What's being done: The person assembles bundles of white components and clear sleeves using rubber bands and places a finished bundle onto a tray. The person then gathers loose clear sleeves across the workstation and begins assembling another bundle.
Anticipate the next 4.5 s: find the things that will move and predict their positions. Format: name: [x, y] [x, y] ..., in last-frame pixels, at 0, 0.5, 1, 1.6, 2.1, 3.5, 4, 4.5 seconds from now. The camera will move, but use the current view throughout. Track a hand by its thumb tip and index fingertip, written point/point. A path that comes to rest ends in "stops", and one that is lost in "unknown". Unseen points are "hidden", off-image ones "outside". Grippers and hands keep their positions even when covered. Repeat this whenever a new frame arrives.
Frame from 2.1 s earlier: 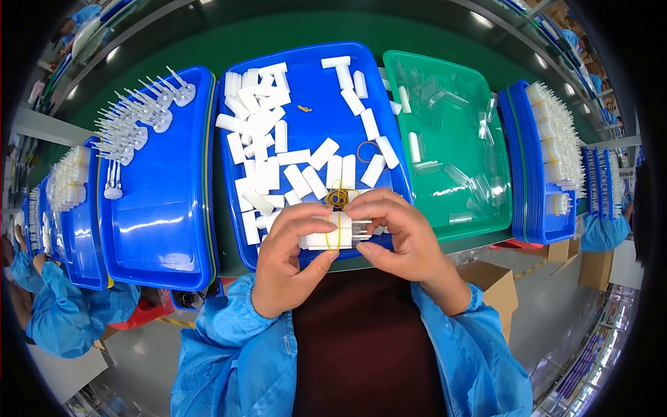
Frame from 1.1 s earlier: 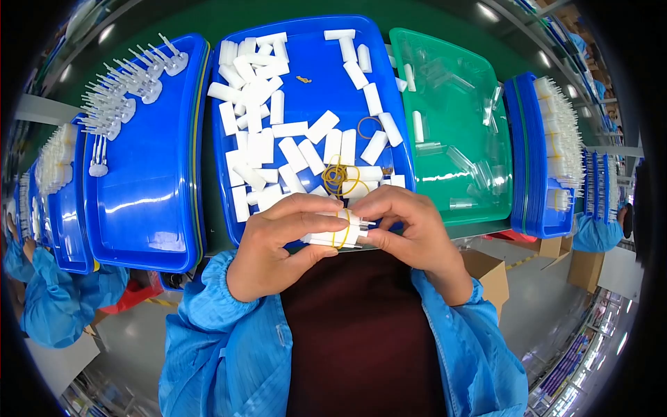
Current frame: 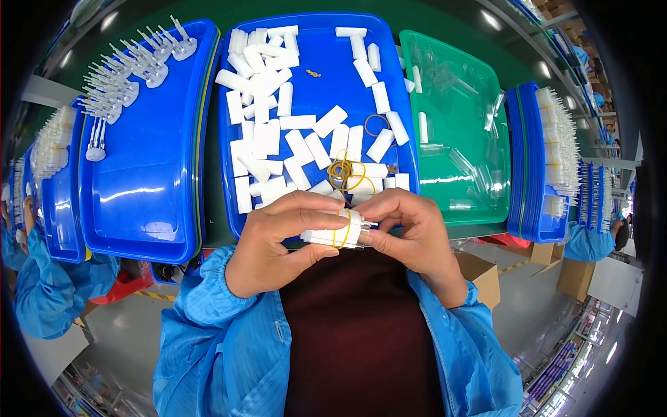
rubber-banded bundle of white components: [338, 229] [330, 210] [360, 237] [368, 229] [356, 231] [359, 229] [364, 233] [360, 220]
left hand: [333, 253]/[346, 223] [334, 238]/[335, 195] [332, 242]/[356, 198] [340, 239]/[357, 194] [319, 206]/[369, 217] [353, 254]/[355, 213] [353, 251]/[358, 213] [358, 256]/[354, 218]
right hand: [362, 236]/[364, 215] [360, 247]/[360, 195] [327, 270]/[324, 216] [332, 253]/[345, 238] [346, 268]/[321, 197] [335, 268]/[334, 234] [336, 275]/[339, 235] [407, 232]/[328, 192]

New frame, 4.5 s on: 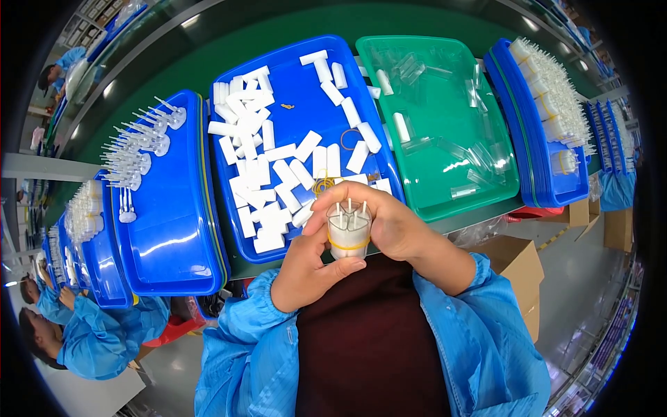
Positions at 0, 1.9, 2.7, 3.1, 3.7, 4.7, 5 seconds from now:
rubber-banded bundle of white components: [349, 230] [352, 238] [421, 214] [596, 187] [583, 157] [576, 151] [575, 149]
left hand: [361, 263]/[354, 229] [324, 237]/[366, 220] [324, 265]/[340, 228] [260, 285]/[277, 241] [195, 261]/[180, 234] [197, 246]/[174, 227] [192, 249]/[165, 232]
right hand: [374, 233]/[313, 213] [342, 241]/[326, 205] [398, 247]/[415, 208] [601, 175]/[606, 176] [590, 140]/[588, 144] [584, 140]/[581, 146] [586, 144]/[584, 144]

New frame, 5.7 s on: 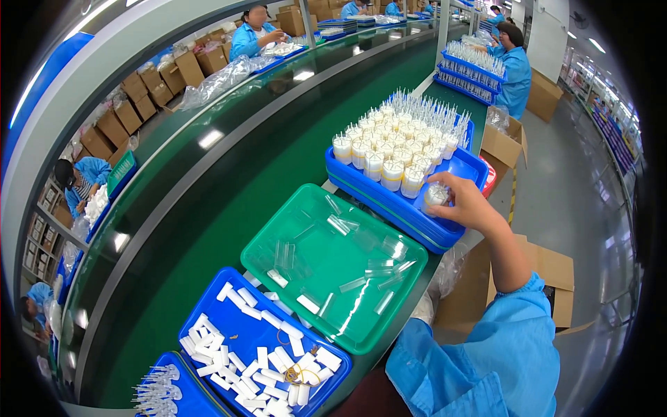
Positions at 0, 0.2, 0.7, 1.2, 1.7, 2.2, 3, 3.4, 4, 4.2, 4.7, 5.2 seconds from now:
left hand: outside outside outside outside outside outside [199, 411]/[180, 399] [195, 407]/[176, 394] [190, 403]/[175, 394] stops
right hand: [433, 213]/[431, 181] [429, 208]/[433, 175] [436, 212]/[442, 152] [436, 194]/[447, 141] [442, 188]/[453, 140] [423, 292]/[426, 284] [372, 336]/[365, 332] stops

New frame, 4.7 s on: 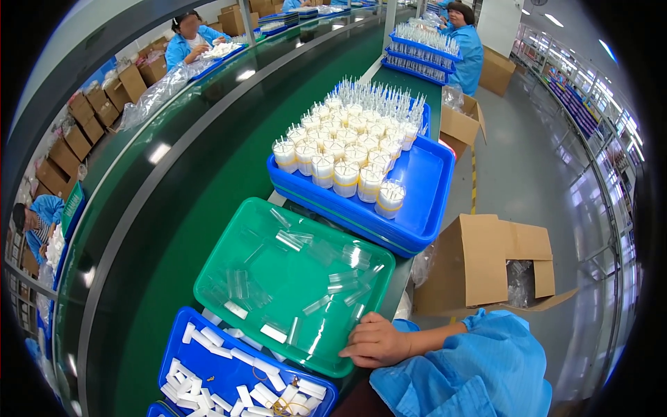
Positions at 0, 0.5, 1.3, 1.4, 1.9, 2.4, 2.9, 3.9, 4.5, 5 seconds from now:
blue tray of white components: [242, 373] [242, 373] [242, 373] [242, 373] [242, 373] [242, 373] [242, 373] [242, 373] [239, 384] [237, 390]
right hand: [351, 355]/[341, 353] [349, 357]/[340, 353] [350, 356]/[342, 355] [353, 355]/[343, 356] [357, 350]/[350, 354] [358, 345]/[352, 351] [361, 342]/[354, 347] [355, 355]/[342, 351] [359, 353]/[348, 350] [360, 346]/[350, 344]

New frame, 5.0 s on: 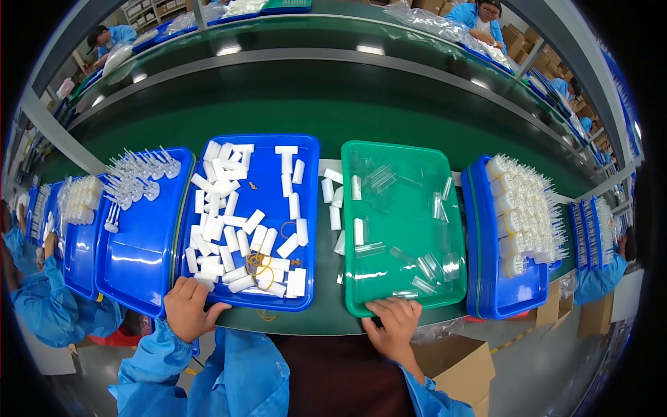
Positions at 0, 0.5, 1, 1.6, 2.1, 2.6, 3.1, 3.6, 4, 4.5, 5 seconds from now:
green tray of clear sleeves: [402, 227] [402, 227] [402, 227] [402, 227] [405, 219] [412, 224] [411, 223] [346, 150] [213, 137] [190, 155] [199, 166]
left hand: [228, 307]/[205, 295] [242, 304]/[230, 277] [333, 226]/[345, 184] [319, 214]/[337, 180] [327, 188]/[336, 167] [340, 202]/[345, 198] [351, 223]/[361, 216] [250, 166]/[269, 165] [142, 183]/[158, 174] [134, 206]/[151, 194] [133, 213]/[151, 203]
right hand: [366, 315]/[369, 305] [367, 310]/[373, 303] [367, 305]/[376, 296] [362, 301]/[374, 290] [362, 297]/[374, 286] [363, 293]/[379, 282] [361, 296]/[374, 284] [372, 319]/[377, 312] [370, 289]/[385, 259] [326, 203]/[329, 162] [339, 194]/[335, 169]

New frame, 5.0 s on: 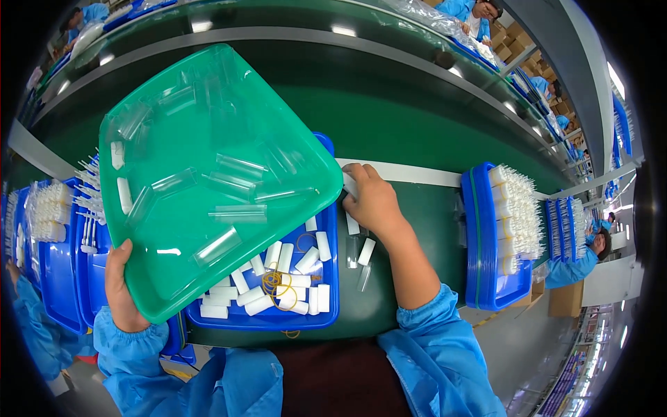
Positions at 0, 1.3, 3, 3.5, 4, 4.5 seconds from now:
green tray of clear sleeves: [208, 177] [215, 188] [223, 186] [214, 188] [202, 178] [218, 176]
white component: [352, 223] [370, 215] [348, 234] hidden hidden hidden
white component: [366, 251] [366, 251] [332, 250] hidden hidden hidden
left hand: [125, 242]/[143, 223] [126, 240]/[145, 224] [124, 246]/[147, 224] [121, 244]/[142, 226] [118, 246]/[131, 233] [153, 274]/[125, 245]
right hand: [352, 197]/[349, 171] [368, 219]/[368, 199] [327, 231]/[339, 207] [414, 198]/[437, 177] [416, 198]/[434, 185] [412, 201]/[434, 185]

